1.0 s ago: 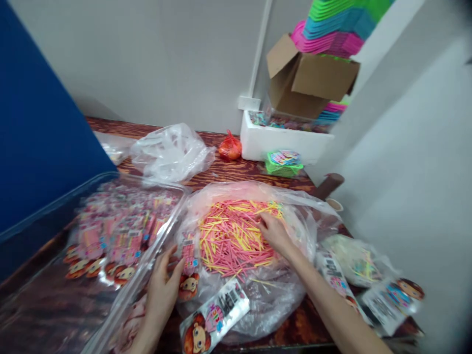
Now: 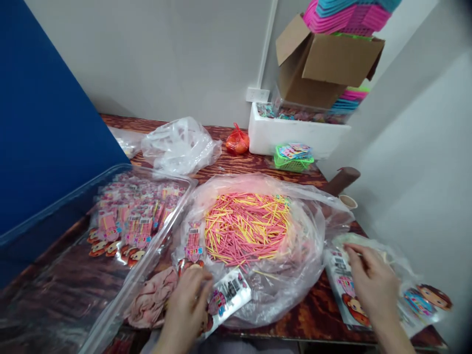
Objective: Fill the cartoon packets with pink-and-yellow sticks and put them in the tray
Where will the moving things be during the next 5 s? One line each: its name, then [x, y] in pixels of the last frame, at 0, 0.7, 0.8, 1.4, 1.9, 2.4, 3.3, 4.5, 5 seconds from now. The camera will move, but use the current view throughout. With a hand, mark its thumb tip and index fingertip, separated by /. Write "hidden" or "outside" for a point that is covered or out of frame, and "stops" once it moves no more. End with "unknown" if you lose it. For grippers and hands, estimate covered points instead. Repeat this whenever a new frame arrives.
bunch of pink and yellow sticks: hidden hidden hidden hidden [273, 236] [272, 234] [268, 225] [234, 256] [241, 262]
left hand: [210, 281]/[213, 277] [223, 291]/[227, 275] [222, 290]/[226, 275] [221, 289]/[225, 276] [221, 288]/[226, 276] [222, 292]/[229, 278] [226, 284]/[230, 268] [232, 269]/[233, 244] [240, 294]/[240, 262]
right hand: [351, 253]/[345, 248] [278, 255]/[275, 257] [273, 254]/[270, 254] [276, 250]/[273, 250] [269, 236]/[270, 242] [270, 237]/[272, 244] [262, 226]/[260, 230] [230, 265]/[225, 257] [228, 280]/[218, 270]

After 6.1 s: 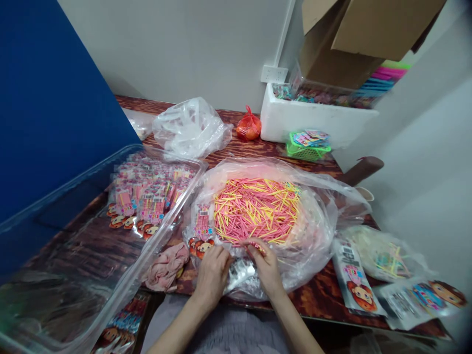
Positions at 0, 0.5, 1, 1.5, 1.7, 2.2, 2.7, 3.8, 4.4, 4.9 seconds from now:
cartoon girl packet: [235, 272] [228, 268] [221, 261] [214, 253] [209, 254] [211, 253] [205, 249] [210, 256] [215, 260] [218, 254]
bunch of pink and yellow sticks: [257, 249] [260, 250] [261, 248] [269, 228] [271, 228] [263, 239] [262, 242] [257, 246] [261, 241] [269, 227]
left hand: [232, 257]/[230, 265] [224, 249]/[231, 242] [220, 241]/[219, 251] [218, 229]/[216, 241] [214, 229]/[213, 236] [218, 232]/[214, 240] [207, 231]/[208, 230] [211, 238]/[213, 233] [219, 243]/[224, 240] [222, 239]/[228, 237]
right hand: [249, 245]/[243, 241] [252, 246]/[245, 243] [252, 244]/[247, 242] [270, 226]/[262, 224] [265, 227]/[257, 224] [256, 237]/[246, 232] [255, 239]/[245, 236] [250, 245]/[242, 242] [252, 240]/[247, 237] [265, 226]/[267, 230]

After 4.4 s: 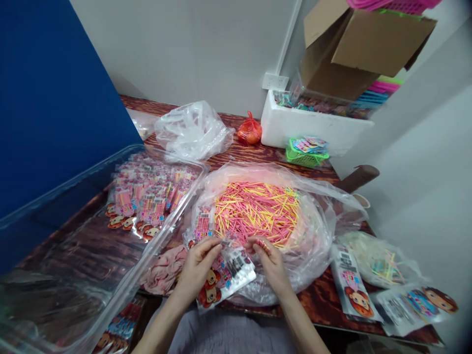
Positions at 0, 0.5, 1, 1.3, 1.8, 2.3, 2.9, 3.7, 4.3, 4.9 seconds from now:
cartoon girl packet: [217, 263] [221, 258] [228, 265] [226, 264] [224, 256] [205, 232] [203, 226] stops
bunch of pink and yellow sticks: [262, 245] [270, 231] [258, 217] [255, 228] [236, 237] hidden hidden hidden hidden hidden
bunch of pink and yellow sticks: hidden hidden hidden hidden hidden hidden [262, 203] [270, 194] [256, 241] [261, 248]
left hand: [220, 246]/[226, 244] [223, 242]/[229, 240] [234, 248]/[239, 247] [232, 246]/[237, 248] [227, 243]/[231, 240] [199, 212]/[202, 211] [203, 224]/[202, 212] [201, 229]/[202, 221] [238, 241]/[241, 227] [236, 266]/[236, 250]
right hand: [254, 243]/[248, 240] [266, 230]/[267, 234] [261, 205]/[260, 206] [254, 217]/[248, 221] [246, 230]/[242, 220] [249, 227]/[243, 229] [255, 205]/[257, 204] [264, 190]/[265, 196] [252, 244]/[250, 243] [258, 248]/[250, 247]

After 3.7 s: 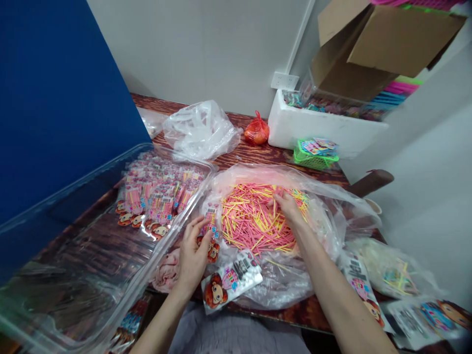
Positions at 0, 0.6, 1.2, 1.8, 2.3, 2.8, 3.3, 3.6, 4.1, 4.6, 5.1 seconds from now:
cartoon girl packet: [232, 279] [232, 279] [232, 279] [248, 271] [247, 268] [245, 266] [241, 268] [239, 274] [235, 271] [231, 267] [211, 235]
bunch of pink and yellow sticks: [279, 197] [264, 244] [270, 252] [269, 254] [275, 253] [277, 254] [274, 241] [268, 227] [262, 237] [238, 246] hidden
left hand: [210, 230]/[211, 221] [247, 244]/[250, 229] [243, 268]/[244, 252] [240, 260]/[246, 257] [236, 252]/[244, 244] [237, 250]/[242, 250] [234, 246]/[237, 248] [242, 252]/[245, 257] [241, 251]/[244, 254] [232, 245]/[232, 240] [212, 215]/[204, 203]
right hand: [272, 193]/[273, 199] [260, 247]/[258, 245] [266, 251]/[258, 250] [263, 252]/[258, 251] [269, 250]/[261, 247] [270, 251]/[262, 246] [277, 241]/[271, 239] [272, 219]/[268, 222] [256, 234]/[247, 235] [237, 249]/[232, 244] [270, 245]/[265, 231]

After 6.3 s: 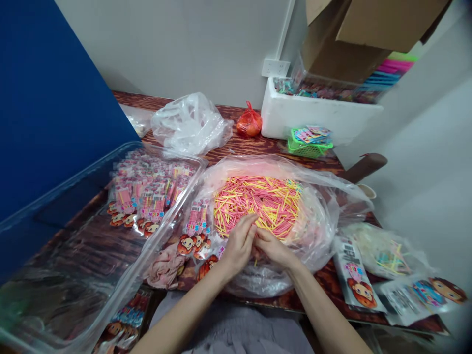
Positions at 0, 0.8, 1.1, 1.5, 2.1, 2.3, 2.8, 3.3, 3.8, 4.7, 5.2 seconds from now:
cartoon girl packet: [215, 264] [215, 264] [237, 259] [236, 253] [230, 253] [228, 253] [229, 254] [227, 252] [236, 250] [227, 258] [223, 260]
bunch of pink and yellow sticks: [255, 236] [263, 254] [265, 255] [265, 254] [284, 235] [280, 238] [274, 227] [269, 216] [266, 242] [265, 227] [262, 230]
left hand: [255, 226]/[260, 213] [231, 249]/[231, 236] [227, 247]/[230, 251] [224, 245]/[232, 238] [228, 245]/[233, 242] [227, 245]/[233, 243] [228, 245]/[233, 243] [229, 245]/[233, 244] [231, 244]/[237, 242] [231, 252]/[239, 248] [229, 250]/[236, 249]
right hand: [246, 238]/[249, 244] [259, 250]/[252, 252] [259, 252]/[253, 255] [259, 251]/[253, 254] [280, 233]/[279, 237] [276, 242]/[275, 248] [263, 237]/[256, 234] [263, 219]/[266, 225] [263, 241]/[260, 243] [264, 218]/[262, 219] [258, 222]/[255, 223]

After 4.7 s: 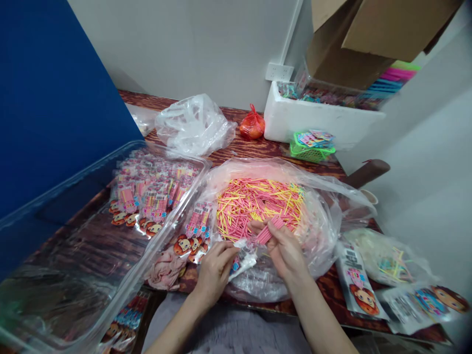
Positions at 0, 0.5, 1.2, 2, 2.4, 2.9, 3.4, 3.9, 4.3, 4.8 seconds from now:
cartoon girl packet: [235, 262] [234, 262] [235, 263] [234, 263] [235, 265] [230, 258] [199, 244] [202, 231] [201, 227] [195, 230]
bunch of pink and yellow sticks: [269, 230] [266, 234] [264, 232] [260, 221] [261, 230] [240, 242] hidden hidden hidden hidden
bunch of yellow sticks: hidden hidden hidden hidden hidden hidden hidden [257, 216] [259, 213] [273, 209]
left hand: [234, 255]/[242, 251] [232, 253]/[239, 252] [233, 257]/[240, 254] [234, 254]/[239, 254] [237, 253]/[240, 255] [232, 248]/[233, 245] [207, 230]/[208, 230] [206, 214]/[202, 202] [205, 224]/[205, 213] [238, 225]/[240, 216]
right hand: [269, 221]/[266, 223] [263, 225]/[260, 226] [260, 222]/[259, 224] [261, 211]/[260, 212] [260, 221]/[257, 225] [244, 244]/[243, 225] [250, 239]/[244, 231] [261, 224]/[258, 223] [269, 221]/[268, 222] [274, 214]/[277, 222]

